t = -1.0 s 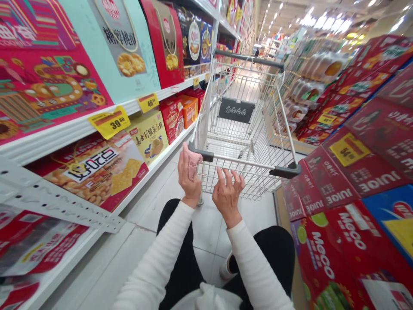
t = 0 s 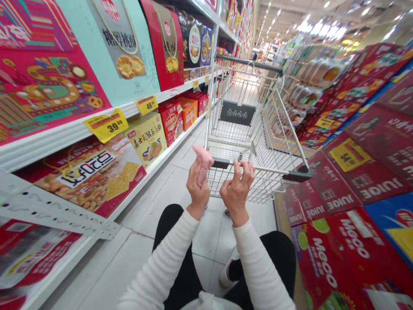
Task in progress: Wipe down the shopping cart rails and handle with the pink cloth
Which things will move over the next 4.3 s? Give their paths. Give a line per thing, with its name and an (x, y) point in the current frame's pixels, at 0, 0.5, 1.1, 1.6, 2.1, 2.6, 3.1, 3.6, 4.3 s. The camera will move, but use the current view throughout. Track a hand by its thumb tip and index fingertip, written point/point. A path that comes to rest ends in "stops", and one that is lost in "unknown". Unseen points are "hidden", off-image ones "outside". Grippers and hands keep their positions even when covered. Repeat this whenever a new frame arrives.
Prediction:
pink cloth: (203, 160) (221, 187) (196, 173) (207, 184) (215, 199) (207, 182) (224, 163) (240, 165) (255, 149)
metal shopping cart: (246, 138) (250, 139) (251, 139) (252, 141) (255, 141) (254, 142) (258, 143) (260, 140) (268, 139)
left hand: (203, 171)/(202, 158) (213, 190)/(214, 177) (204, 185)/(201, 173) (209, 193)/(206, 181) (217, 205)/(214, 193) (206, 182)/(197, 174) (222, 176)/(225, 164) (243, 169)/(243, 168) (262, 149)/(257, 150)
right hand: (233, 182)/(236, 159) (240, 185)/(244, 163) (244, 189)/(246, 166) (245, 196)/(254, 178) (247, 196)/(245, 179) (245, 196)/(244, 178) (249, 193)/(255, 178) (254, 175)/(246, 183) (300, 185)/(286, 193)

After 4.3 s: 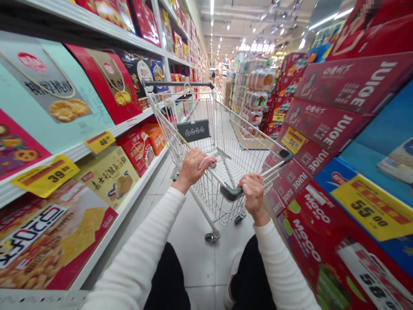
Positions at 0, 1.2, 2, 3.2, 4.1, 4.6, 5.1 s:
pink cloth: (207, 162) (232, 163) (248, 184) (251, 198) (248, 195) (251, 192) (247, 192)
metal shopping cart: (213, 151) (209, 151) (205, 156) (206, 160) stops
left hand: (211, 160)/(211, 162) (240, 162)/(231, 163) (251, 196)/(254, 187) (240, 198)/(254, 194) (242, 199)/(251, 198) (245, 196)/(256, 195) (243, 197)/(252, 195)
right hand: (246, 184)/(240, 195) (270, 172)/(267, 182) (280, 171)/(275, 181) (279, 173)/(272, 182) (279, 184)/(265, 183) (278, 186)/(265, 182) (278, 189)/(265, 182)

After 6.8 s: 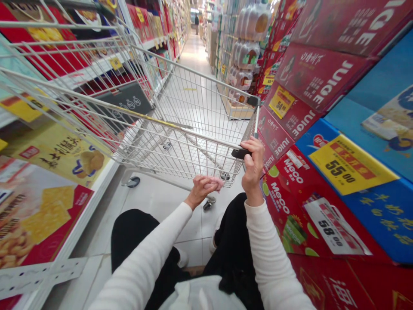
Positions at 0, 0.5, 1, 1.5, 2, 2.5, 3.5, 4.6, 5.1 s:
pink cloth: (214, 183) (216, 170) (163, 138) (143, 122) (184, 120) (212, 146) (224, 164) (215, 159) (215, 174)
metal shopping cart: (172, 124) (168, 124) (165, 122) (157, 123) (163, 128) (165, 131) (168, 132) (165, 132) (168, 132)
left hand: (213, 187)/(216, 186) (215, 172)/(220, 171) (169, 144)/(166, 135) (151, 132)/(139, 118) (193, 133)/(202, 123) (212, 154)/(222, 149) (224, 168)/(232, 165) (211, 165)/(221, 159) (212, 179)/(218, 177)
right hand: (249, 157)/(240, 147) (231, 155)/(228, 144) (217, 149)/(209, 139) (235, 147)/(222, 141) (250, 151)/(235, 140) (253, 156)/(239, 137) (254, 156)/(237, 137) (252, 159)/(238, 139) (251, 160)/(238, 139)

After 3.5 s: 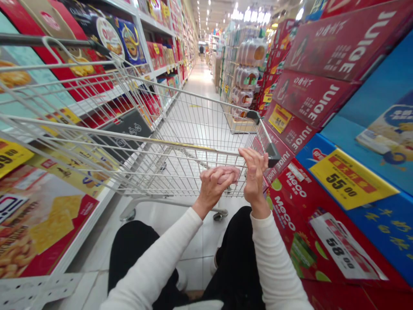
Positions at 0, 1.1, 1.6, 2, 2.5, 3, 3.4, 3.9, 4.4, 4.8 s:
pink cloth: (226, 175) (217, 170) (218, 185) (224, 191) (209, 201) (227, 192) (177, 176) (168, 167) (131, 155) (178, 157)
metal shopping cart: (176, 145) (173, 145) (176, 145) (177, 145) (179, 145) (172, 145) (167, 145) (164, 142) stops
left hand: (225, 179)/(233, 176) (214, 176)/(223, 171) (214, 190)/(220, 188) (223, 195)/(227, 193) (209, 205)/(214, 204) (226, 197)/(231, 194) (180, 181)/(184, 172) (175, 173)/(174, 165) (142, 163)/(137, 150) (174, 164)/(180, 155)
right hand: (253, 167)/(237, 150) (251, 171)/(238, 152) (251, 171)/(238, 152) (251, 172)/(239, 152) (251, 173)/(239, 152) (253, 173)/(240, 154) (246, 168)/(234, 151) (223, 175)/(213, 148) (234, 173)/(219, 151) (234, 173)/(218, 152)

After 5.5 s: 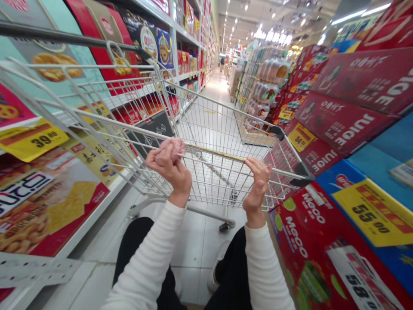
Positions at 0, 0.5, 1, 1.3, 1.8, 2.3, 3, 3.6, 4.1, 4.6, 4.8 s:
pink cloth: (172, 150) (175, 159) (210, 167) (224, 187) (212, 187) (216, 195) (215, 191) (206, 172) (201, 173) (217, 183) (192, 181)
metal shopping cart: (196, 146) (197, 144) (200, 145) (201, 146) (200, 146) (202, 147) (205, 140) (203, 132) (202, 133) (199, 136) (200, 136)
left hand: (179, 157)/(179, 147) (185, 167)/(177, 157) (211, 175)/(217, 168) (223, 188)/(230, 186) (209, 186)/(218, 184) (216, 196)/(221, 196) (213, 195)/(219, 196) (204, 175)/(206, 174) (199, 175)/(202, 174) (213, 185)/(213, 181) (195, 183)/(192, 179)
right hand: (263, 182)/(244, 162) (263, 183)/(244, 162) (264, 182)/(245, 162) (253, 187)/(244, 164) (228, 194)/(228, 179) (232, 199)/(229, 183) (233, 190)/(230, 178) (233, 170)/(228, 164) (232, 172)/(228, 165) (233, 176)/(229, 168) (234, 177)/(230, 169)

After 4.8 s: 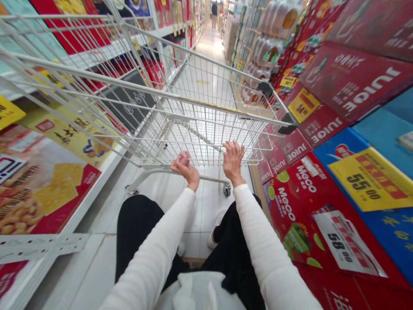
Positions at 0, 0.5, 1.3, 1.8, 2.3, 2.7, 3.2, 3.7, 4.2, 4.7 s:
pink cloth: (183, 159) (197, 154) (164, 123) (162, 116) (173, 113) (175, 121) (145, 104) (150, 101) (158, 110) (163, 118)
metal shopping cart: (185, 107) (182, 107) (182, 109) (177, 107) (176, 108) (178, 110) (171, 108) (165, 107) (167, 109) (163, 108)
left hand: (185, 162)/(182, 157) (198, 157)/(194, 152) (170, 132)/(166, 124) (169, 127)/(169, 120) (175, 126)/(175, 115) (172, 129)/(175, 118) (145, 113)/(140, 100) (147, 110)/(145, 93) (155, 116)/(156, 102) (163, 120)/(168, 116)
right hand: (226, 154)/(222, 145) (228, 155)/(222, 146) (215, 147)/(218, 135) (207, 139)/(208, 123) (211, 142)/(210, 126) (213, 144)/(213, 126) (204, 129)/(207, 107) stops

